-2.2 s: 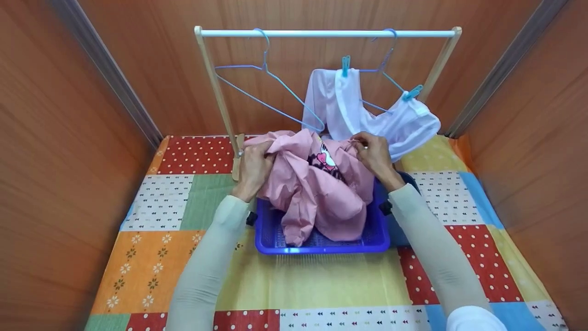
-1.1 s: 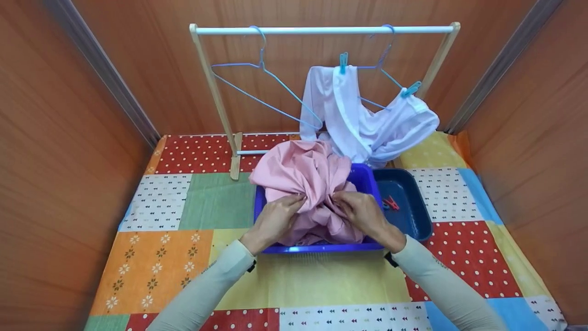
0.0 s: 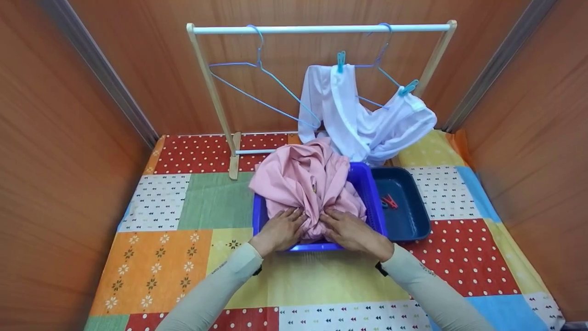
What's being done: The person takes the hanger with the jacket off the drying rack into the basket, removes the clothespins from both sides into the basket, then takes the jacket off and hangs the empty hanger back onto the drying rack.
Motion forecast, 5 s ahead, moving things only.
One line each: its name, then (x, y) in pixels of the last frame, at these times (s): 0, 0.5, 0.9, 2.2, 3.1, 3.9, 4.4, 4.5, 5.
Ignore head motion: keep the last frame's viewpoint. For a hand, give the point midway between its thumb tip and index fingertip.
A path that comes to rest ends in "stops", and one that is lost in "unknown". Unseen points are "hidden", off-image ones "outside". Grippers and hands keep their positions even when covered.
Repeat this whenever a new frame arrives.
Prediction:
pink garment: (309, 188) (308, 190) (311, 191) (309, 192) (313, 195) (314, 198) stops
left hand: (302, 222) (294, 206) (282, 178) (265, 158) (281, 168) (305, 208) (298, 231) (299, 230) (288, 190)
right hand: (317, 223) (326, 209) (329, 177) (311, 152) (329, 159) (324, 200) (319, 220) (318, 221) (328, 193)

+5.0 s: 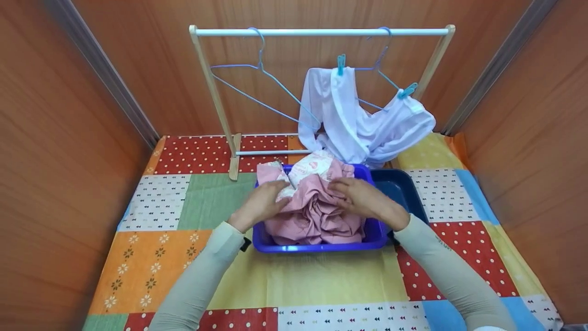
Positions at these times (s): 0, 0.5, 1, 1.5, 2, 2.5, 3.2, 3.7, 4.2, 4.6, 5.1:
left hand: (287, 191) (274, 172) (273, 176) (269, 179) (275, 177) (286, 183) (304, 209) (305, 212) (303, 221) (303, 213) (292, 195)
right hand: (327, 194) (326, 167) (318, 163) (317, 168) (318, 166) (323, 178) (314, 208) (313, 213) (312, 219) (313, 214) (320, 201)

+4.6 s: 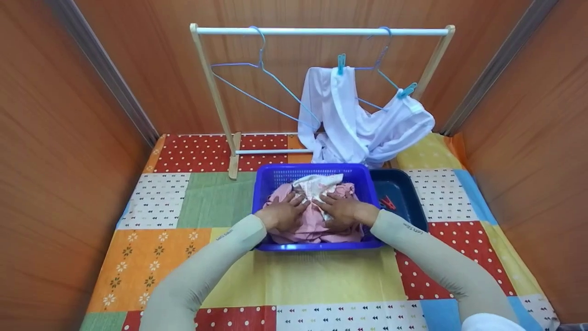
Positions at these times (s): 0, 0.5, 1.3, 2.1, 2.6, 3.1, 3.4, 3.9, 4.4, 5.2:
left hand: (302, 212) (292, 194) (252, 193) (253, 203) stops
right hand: (313, 213) (319, 200) (342, 175) (361, 159) (370, 154) (379, 146) (384, 140) (409, 113) (414, 103) (402, 110)

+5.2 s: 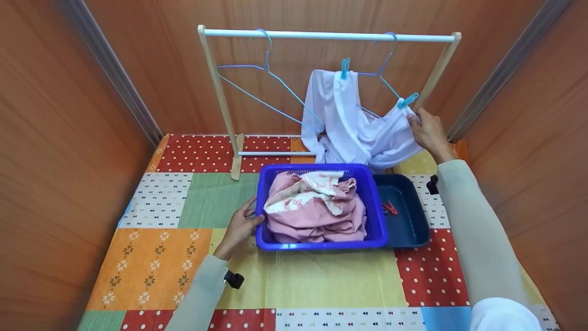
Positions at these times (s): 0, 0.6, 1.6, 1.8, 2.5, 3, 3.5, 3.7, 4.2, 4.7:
white jacket: (360, 129) (360, 129) (358, 124) (355, 126) (348, 134) (343, 139) (339, 144) (337, 145) (336, 146) (332, 147)
blue wire hanger: (379, 77) (379, 76) (379, 69) (379, 75) (368, 95) (355, 110) (347, 121) (344, 127) (339, 135) (335, 140)
turquoise clothespin: (408, 100) (408, 100) (412, 97) (411, 102) (401, 119) (388, 129) (380, 139) (378, 143) (374, 150) (372, 153)
turquoise clothespin: (345, 68) (345, 68) (342, 57) (340, 63) (332, 85) (320, 103) (314, 116) (312, 122) (308, 132) (302, 137)
right hand: (406, 116) (405, 115) (409, 111) (408, 117) (401, 135) (389, 142) (382, 150) (380, 153) (377, 161) (375, 164)

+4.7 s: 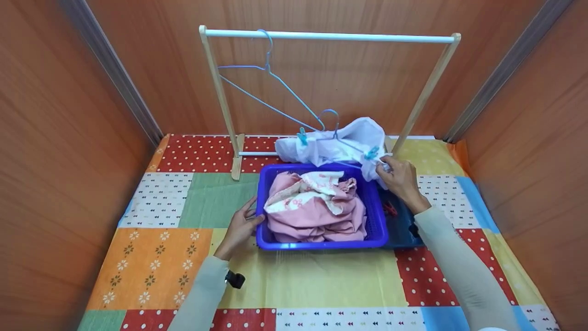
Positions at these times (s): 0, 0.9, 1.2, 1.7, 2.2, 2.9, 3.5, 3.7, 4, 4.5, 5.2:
white jacket: (333, 147) (319, 150) (316, 151) (314, 152) (312, 165) (314, 171) stops
blue wire hanger: (335, 140) (324, 139) (325, 137) (331, 137) (326, 153) (325, 163) (320, 165) stops
turquoise clothespin: (372, 153) (365, 151) (366, 149) (372, 149) (365, 163) (361, 170) (352, 170) stops
turquoise clothespin: (302, 137) (283, 136) (281, 135) (282, 132) (280, 153) (285, 162) (281, 168) (280, 168) stops
left hand: (256, 206) (255, 206) (256, 206) (256, 206) (257, 209) (257, 209) (257, 210) (257, 212) (245, 206) (258, 175) (265, 180)
right hand: (375, 164) (367, 162) (369, 160) (373, 162) (365, 174) (362, 179) (355, 180) stops

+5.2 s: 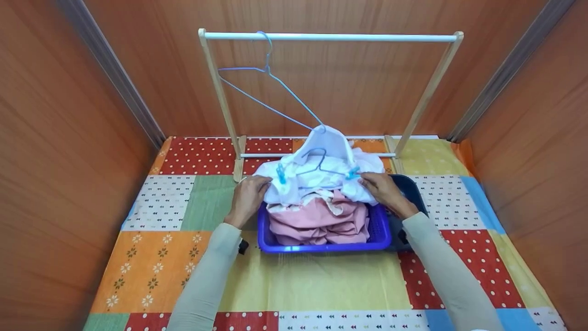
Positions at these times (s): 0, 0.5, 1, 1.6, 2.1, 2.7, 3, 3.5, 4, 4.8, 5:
turquoise clothespin: (353, 174) (353, 173) (353, 173) (353, 171) (353, 170) (356, 167) (363, 165) (377, 165) (394, 175) (405, 190) (404, 194)
right hand: (354, 181) (355, 178) (356, 170) (354, 168) (353, 166) (357, 162) (364, 159) (377, 160) (392, 168) (397, 188) (397, 193)

